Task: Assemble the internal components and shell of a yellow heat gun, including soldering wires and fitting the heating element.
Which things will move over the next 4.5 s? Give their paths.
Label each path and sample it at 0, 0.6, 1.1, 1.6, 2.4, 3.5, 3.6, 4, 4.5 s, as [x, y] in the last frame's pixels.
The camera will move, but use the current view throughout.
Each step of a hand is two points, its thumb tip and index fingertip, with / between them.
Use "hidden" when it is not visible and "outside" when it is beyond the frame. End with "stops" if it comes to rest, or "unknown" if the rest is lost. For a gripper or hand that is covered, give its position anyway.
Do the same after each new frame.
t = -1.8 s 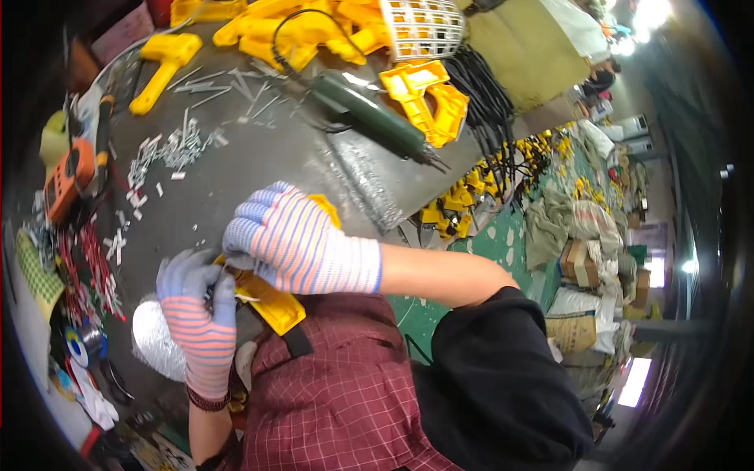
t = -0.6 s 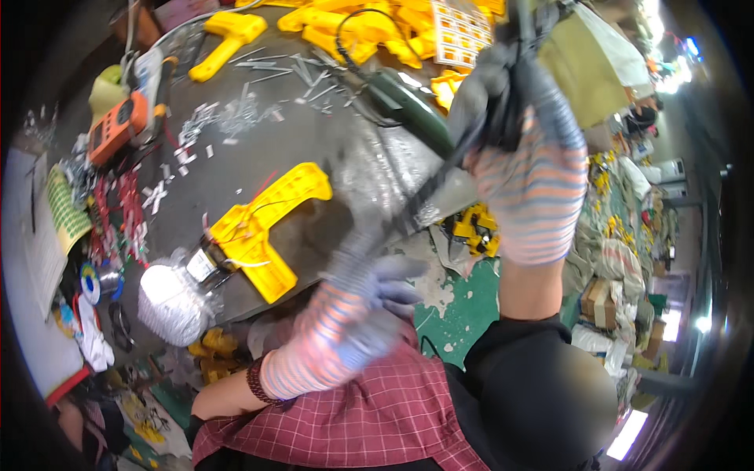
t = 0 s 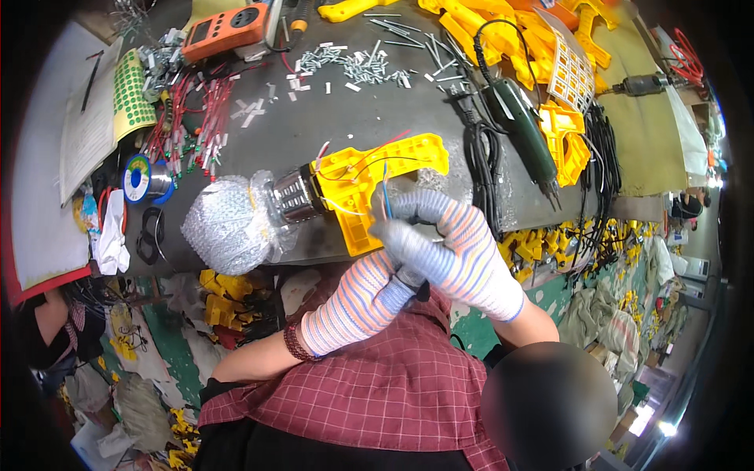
bundled black power cord: [482, 159] [467, 153] [454, 141] [474, 131] [489, 130] [494, 132] [494, 132] [495, 141] [490, 138]
left hand: [420, 266]/[429, 258] [352, 219]/[364, 212] [359, 221]/[340, 214] [370, 229]/[357, 211] [262, 70]/[255, 62] [274, 55]/[267, 51] [271, 57]/[267, 51] [252, 90]/[253, 80] [262, 52]/[253, 49]
right hand: [391, 233]/[384, 220] [391, 241]/[380, 248] [370, 223]/[381, 224] [389, 216]/[394, 213] [411, 200]/[424, 206] [422, 223]/[431, 220] stops

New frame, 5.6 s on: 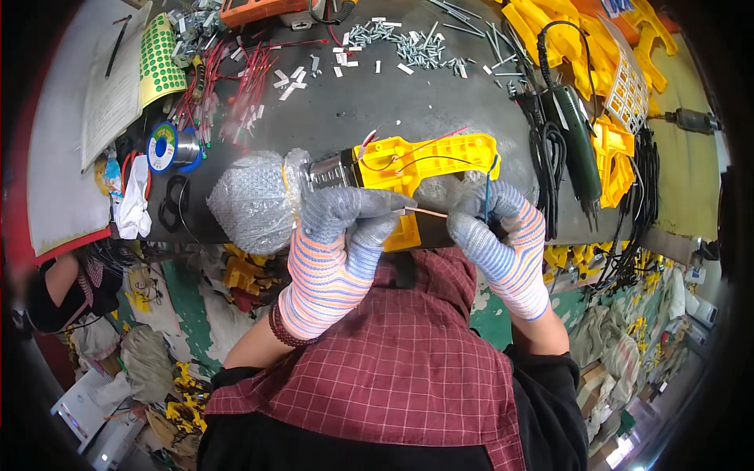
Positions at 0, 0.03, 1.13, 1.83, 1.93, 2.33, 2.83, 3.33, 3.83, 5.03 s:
bundled black power cord: [548, 153] [548, 154] [550, 154] [549, 159] [550, 159] [551, 163] [553, 163] [541, 157] [540, 160] [533, 159]
small white wire sleeve: [406, 210] [406, 211] [403, 219] [443, 217] [444, 222] hidden hidden hidden hidden [463, 199]
left hand: [388, 216]/[385, 201] [388, 216]/[383, 199] [393, 236]/[388, 228] [409, 219]/[399, 175] [408, 217]/[410, 191] [429, 214]/[411, 205] [294, 297]/[293, 276] [383, 203]/[389, 184] [387, 187]/[387, 172] [382, 198]/[389, 186]
right hand: [454, 226]/[460, 220] [454, 228]/[459, 222] [457, 235]/[464, 229] [469, 226]/[469, 213] [470, 228]/[469, 215] [437, 242]/[438, 231] [414, 223]/[416, 207] [428, 203]/[431, 187] [424, 151]/[425, 153] [422, 202]/[428, 200]

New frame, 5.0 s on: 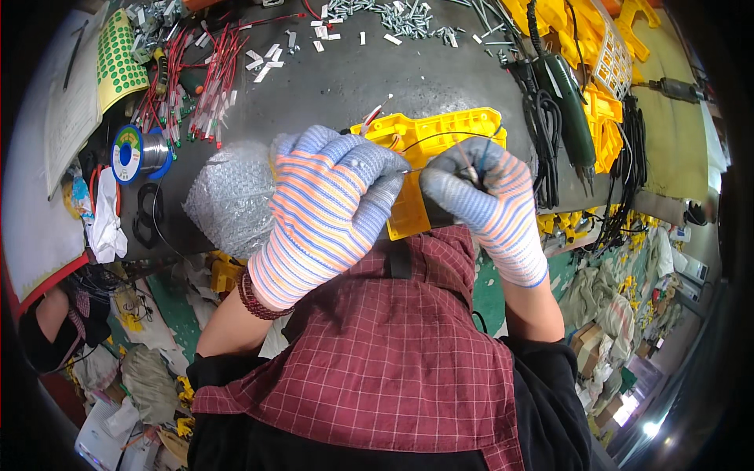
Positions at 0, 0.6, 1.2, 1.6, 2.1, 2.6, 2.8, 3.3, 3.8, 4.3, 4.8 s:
bundled black power cord: [544, 130] [548, 126] [545, 124] [545, 124] [543, 123] [542, 123] [542, 123] [544, 124] [556, 127] [560, 127] [560, 118]
small white wire sleeve: [472, 174] hidden hidden hidden hidden hidden hidden hidden [468, 176] [445, 202] [418, 160]
left hand: [384, 180]/[391, 166] [385, 175]/[386, 163] [389, 182]/[388, 165] [391, 181]/[390, 161] [393, 184]/[392, 166] [395, 191]/[394, 173] [386, 191]/[394, 179] [387, 177]/[388, 167] [376, 182]/[378, 175] [447, 138]/[444, 118] [437, 112]/[433, 103]
right hand: [430, 181]/[433, 178] [442, 168]/[438, 161] [422, 183]/[419, 172] [416, 182]/[416, 169] [423, 189]/[418, 153] [428, 185]/[421, 162] [418, 201]/[412, 181] [424, 183]/[422, 166] [499, 167]/[484, 169] [470, 187]/[473, 173] [436, 137]/[442, 129]

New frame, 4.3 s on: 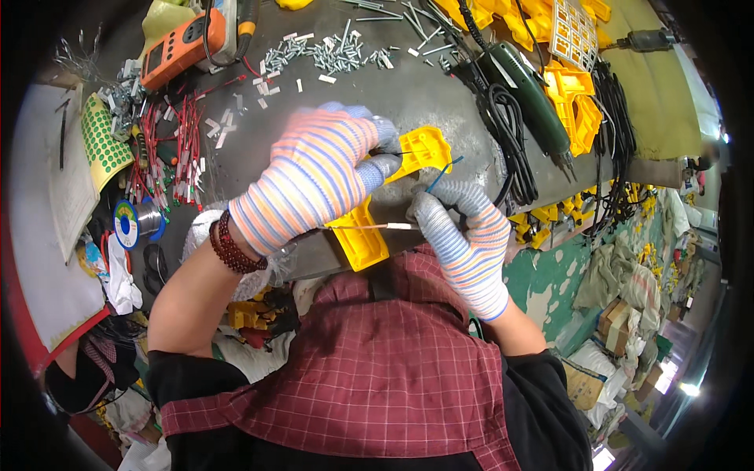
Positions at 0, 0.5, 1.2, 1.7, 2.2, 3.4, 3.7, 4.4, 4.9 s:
bundled black power cord: [504, 124] [495, 113] [477, 120] [486, 100] [477, 103] [474, 103] [476, 106] [459, 66] [467, 89]
small white wire sleeve: [399, 226] [358, 191] [359, 234] stops
small white wire sleeve: hidden hidden hidden hidden hidden hidden hidden [420, 116] [403, 153]
left hand: [386, 166]/[383, 146] [365, 147]/[364, 137] [374, 151]/[377, 149] [390, 166]/[385, 170] [375, 173]/[367, 161] [369, 178]/[366, 166] [378, 195]/[374, 187] [371, 171]/[368, 164] [369, 175]/[367, 171]
right hand: [418, 208]/[421, 193] [374, 168]/[378, 159] [521, 105]/[512, 101] [419, 162]/[396, 137] [417, 166]/[419, 156] [414, 168]/[420, 162] [412, 192]/[394, 159] [430, 116]/[429, 109] [418, 161]/[418, 147]

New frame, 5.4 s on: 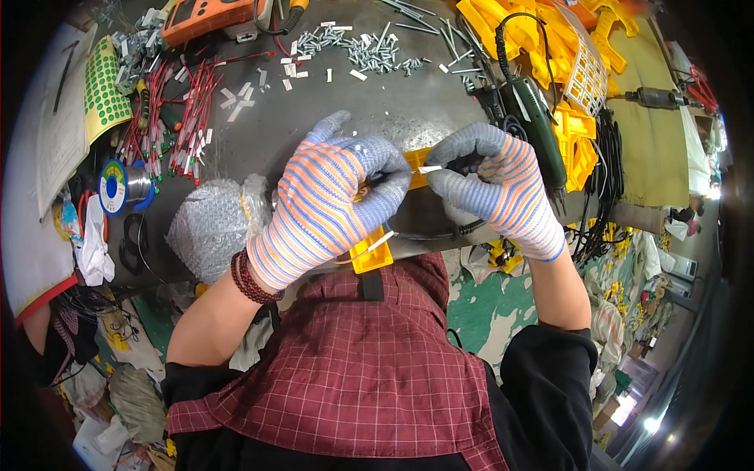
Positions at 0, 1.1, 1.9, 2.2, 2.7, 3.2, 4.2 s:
bundled black power cord: [507, 121] [513, 139] [524, 147] [515, 144] [492, 162] [498, 155] [498, 155]
small white wire sleeve: [381, 240] [381, 240] [423, 153] stops
small white wire sleeve: [430, 170] [409, 175] [387, 142] [378, 129] stops
strand of solder wire: hidden hidden hidden hidden hidden [154, 301] [287, 194]
black and orange soldering iron: [297, 7] [297, 7] [297, 7] [297, 7] [297, 7] [297, 7] outside
left hand: [393, 182]/[391, 177] [392, 193]/[388, 183] [373, 159]/[368, 142] [347, 172]/[353, 146] [195, 298]/[178, 290] [167, 335]/[182, 322] [266, 219]/[264, 214]
right hand: [434, 175]/[434, 161] [462, 201]/[461, 184] [466, 191]/[468, 167] [470, 194]/[470, 157] [427, 257]/[425, 235] [268, 361]/[252, 335] outside

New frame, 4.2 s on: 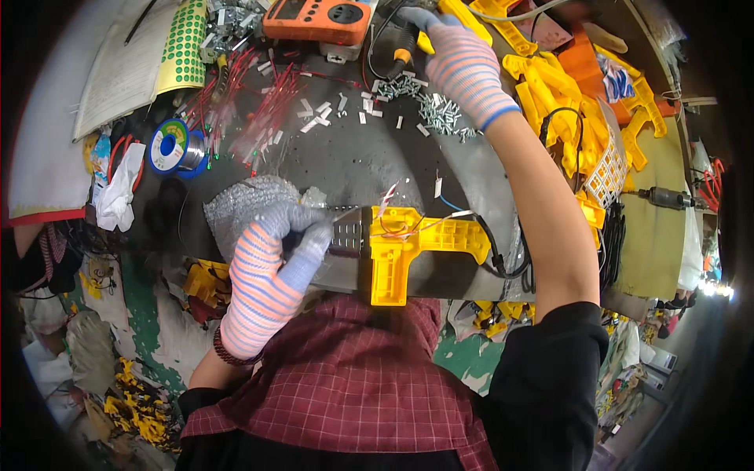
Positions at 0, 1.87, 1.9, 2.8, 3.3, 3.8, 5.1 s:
strand of solder wire: [342, 217] [215, 253] [216, 253] [243, 243] [244, 241] [244, 246] [211, 258]
black and orange soldering iron: [404, 47] [543, 196] [553, 194] [560, 180] [558, 174] [558, 176] [537, 244]
left hand: [317, 232]/[316, 227] [367, 226]/[363, 208] [368, 228]/[363, 208] [398, 207]/[394, 196] [399, 201]/[394, 189] [398, 201]/[393, 191] [385, 270]/[382, 260]
right hand: [424, 47]/[414, 14] [571, 202]/[579, 174] [587, 198]/[591, 173] [594, 179]/[596, 160] [592, 174]/[593, 155] [593, 175]/[596, 158] [565, 254]/[587, 215]

